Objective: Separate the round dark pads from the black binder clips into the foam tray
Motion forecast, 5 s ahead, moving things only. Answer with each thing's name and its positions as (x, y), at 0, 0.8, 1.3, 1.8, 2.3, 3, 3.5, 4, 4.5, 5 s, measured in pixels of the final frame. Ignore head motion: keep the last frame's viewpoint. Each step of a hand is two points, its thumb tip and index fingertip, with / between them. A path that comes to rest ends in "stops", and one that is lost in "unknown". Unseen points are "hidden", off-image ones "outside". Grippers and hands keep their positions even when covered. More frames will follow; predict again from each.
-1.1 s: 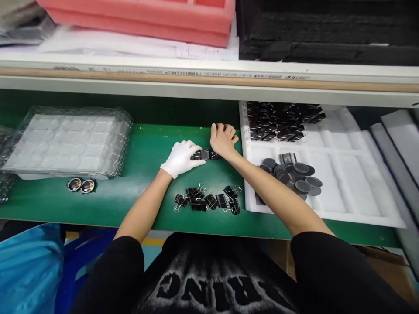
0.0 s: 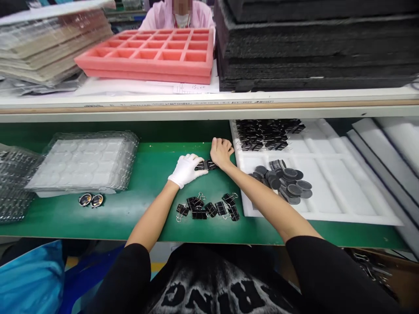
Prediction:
round case with pad and two binder clips: (206, 166) (204, 168) (217, 165) (263, 145) (300, 128) hidden hidden hidden hidden hidden
round metal watch case: (98, 201) (98, 201) (98, 201) (98, 201) (98, 201) (98, 201) (103, 203) (109, 205) (179, 178) (200, 171)
round metal watch case: hidden hidden hidden hidden hidden (82, 208) (94, 203) (102, 200) (181, 172) (197, 163)
round metal watch case: (85, 200) (85, 200) (85, 200) (85, 200) (85, 200) (85, 200) (85, 200) (99, 209) (175, 180) (188, 165)
left hand: (206, 170)/(203, 161) (196, 157)/(191, 174) (190, 154)/(196, 162) (194, 153)/(195, 160) (192, 151)/(194, 157) (212, 210)/(212, 189) (118, 199)/(101, 192) (114, 205)/(106, 197) (183, 180)/(182, 173) (197, 174)/(196, 158)
right hand: (215, 138)/(213, 142) (209, 168)/(208, 164) (227, 164)/(224, 158) unknown

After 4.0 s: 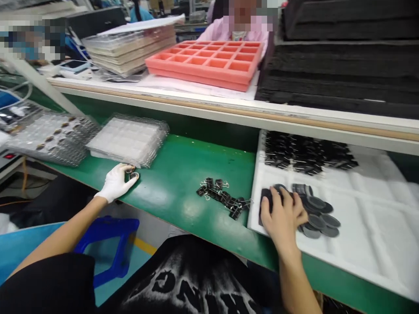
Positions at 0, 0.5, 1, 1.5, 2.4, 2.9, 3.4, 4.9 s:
round metal watch case: (134, 175) (196, 172) (216, 171) (216, 171) (224, 166) stops
round metal watch case: (130, 169) (198, 165) (214, 162) (208, 157) (206, 156) stops
round metal watch case: (126, 176) (191, 172) (206, 163) (203, 162) (197, 160) stops
round dark pad: hidden hidden hidden hidden (236, 165) (225, 167) stops
black binder clip: hidden hidden hidden hidden (245, 201) (245, 201) (246, 196) (233, 170)
left hand: (137, 176)/(133, 169) (197, 174)/(199, 168) (212, 173)/(215, 158) (212, 172)/(214, 165) (225, 173)/(226, 156) (225, 173)/(228, 159) (226, 172)/(228, 161) (228, 172)/(224, 162)
right hand: (265, 197)/(270, 188) (270, 195)/(272, 189) (271, 195)/(270, 190) (270, 194)/(270, 186) (238, 161)/(237, 163) (225, 167)/(231, 167) (249, 198)/(249, 195) (239, 149)/(240, 147)

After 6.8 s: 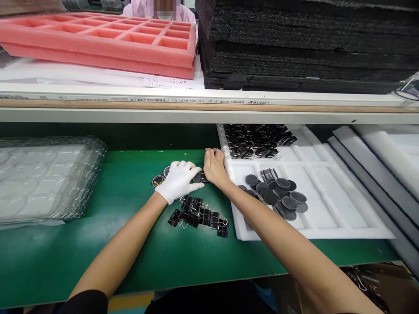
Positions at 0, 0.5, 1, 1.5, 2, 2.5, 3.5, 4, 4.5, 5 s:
round metal watch case: (197, 178) (196, 178) (192, 176) (194, 172) (195, 169) (194, 175) (190, 166) (204, 171) (216, 172) (301, 137)
round dark pad: (197, 177) (196, 177) (192, 175) (195, 172) (195, 169) (194, 175) (191, 164) (204, 170) (217, 171) (302, 135)
black binder clip: (204, 177) (202, 177) (197, 171) (186, 166) (188, 167) (190, 174) (182, 162) (197, 170) (205, 168) (290, 136)
black binder clip: (196, 204) (196, 204) (196, 204) (196, 197) (205, 179) (208, 179) (198, 167) (209, 171) (220, 172) (308, 138)
left hand: (202, 184)/(198, 172) (201, 183)/(197, 171) (200, 179)/(188, 168) (194, 171)/(188, 166) (191, 176)/(185, 169) (188, 184)/(186, 174) (195, 166)/(186, 167) (207, 166)/(188, 171) (213, 160)/(204, 164) (214, 172)/(203, 178)
right hand: (208, 152)/(204, 150) (205, 151)/(203, 150) (211, 149)/(204, 144) (206, 197)/(200, 197) (206, 154)/(203, 146) (209, 149)/(206, 147) (196, 176)/(194, 161) (210, 174)/(206, 168) (226, 173)/(222, 168) (310, 140)/(305, 134)

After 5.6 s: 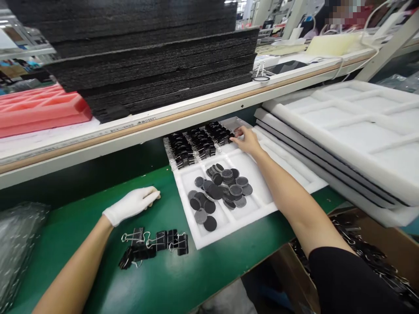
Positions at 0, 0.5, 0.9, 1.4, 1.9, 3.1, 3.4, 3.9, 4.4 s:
round metal watch case: (118, 210) (118, 210) (119, 211) (156, 199) (156, 201) (152, 197) (154, 197) (155, 196) (156, 194)
round dark pad: hidden hidden (194, 179) (152, 197) (152, 200) (149, 198) (151, 197) (152, 196) (153, 194)
black binder clip: hidden (172, 239) (172, 239) (172, 239) (172, 239) (160, 189) (163, 191) (167, 190) (168, 190)
left hand: (159, 192)/(159, 199) (154, 256)/(155, 225) (125, 216)/(112, 202) (160, 205)/(152, 197) (157, 206)/(152, 197) (155, 202)/(147, 196) (153, 202)/(147, 196) (155, 201)/(147, 198) (155, 200)/(150, 194)
right hand: (231, 138)/(232, 132) (204, 176)/(204, 171) (194, 183)/(191, 179) (158, 199)/(149, 198) (156, 221)/(149, 218) (155, 191)/(158, 188) (158, 195)/(156, 192) (142, 171)/(148, 170) (148, 172)/(151, 169)

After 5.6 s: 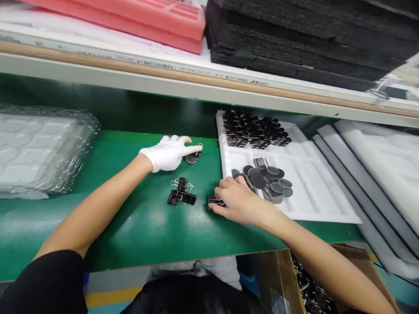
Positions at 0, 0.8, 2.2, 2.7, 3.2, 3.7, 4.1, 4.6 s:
round metal watch case: (192, 158) (194, 155) (191, 155) (192, 159) (197, 159) (198, 154) (204, 161) (298, 141)
round dark pad: (192, 157) (194, 154) (191, 154) (192, 158) (197, 159) (198, 152) (205, 159) (299, 140)
black binder clip: (196, 153) (188, 153) (184, 154) (185, 159) (189, 160) (190, 153) (197, 160) (290, 141)
black binder clip: (212, 202) (203, 176) (202, 157) (204, 159) (204, 159) (205, 154) (210, 160) (305, 141)
left hand: (185, 157)/(199, 149) (194, 158)/(192, 150) (186, 161)/(182, 152) (189, 164)/(181, 156) (194, 166)/(186, 156) (193, 155)/(190, 150) (198, 147)/(196, 159) (196, 145)/(195, 156)
right hand: (211, 205)/(222, 205) (205, 178)/(206, 174) (200, 127)/(200, 125) (198, 132)/(197, 130) (203, 131)/(200, 130) (219, 118)/(205, 122) (215, 158)/(211, 155) (302, 142)/(297, 138)

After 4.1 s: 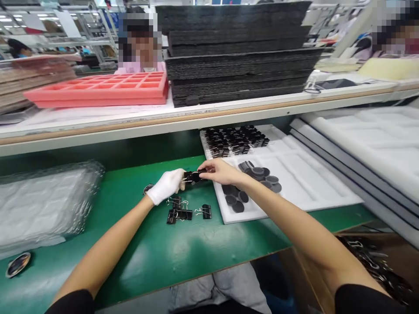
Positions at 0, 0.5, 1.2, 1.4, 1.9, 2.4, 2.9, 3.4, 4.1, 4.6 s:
round metal watch case: (192, 178) (274, 140) (264, 143) (265, 143) hidden hidden hidden hidden hidden hidden
round metal watch case: (149, 189) (149, 189) (149, 189) (149, 189) (150, 190) (151, 194) (168, 185) (175, 184) (176, 185) (174, 182)
round dark pad: (192, 176) (274, 139) (264, 142) (265, 142) hidden hidden hidden hidden hidden hidden
round dark pad: hidden hidden hidden hidden hidden hidden (231, 185) (190, 178) (176, 184) (173, 180)
black binder clip: (187, 179) (267, 141) (258, 144) (259, 144) hidden hidden hidden hidden hidden hidden
black binder clip: (197, 176) (280, 138) (269, 142) (270, 142) hidden hidden hidden hidden hidden hidden
black binder clip: (185, 215) (185, 215) (185, 215) (185, 215) (185, 215) (185, 215) (185, 215) (185, 215) (185, 215) (189, 178)
left hand: (183, 168)/(186, 178) (183, 167)/(186, 175) (184, 170)/(185, 178) (175, 173)/(179, 174) (144, 182)/(144, 172) (155, 198)/(155, 182) (171, 190)/(171, 172) (177, 189)/(175, 171) (179, 189)/(176, 171) (176, 186)/(173, 168)
right hand: (200, 174)/(197, 171) (277, 140)/(273, 137) (268, 144)/(268, 138) (280, 139)/(278, 134) (226, 168)/(224, 162) (221, 172)/(223, 163) (231, 190)/(229, 185) (194, 180)/(191, 181) (181, 199)/(179, 195) (189, 173)/(196, 177)

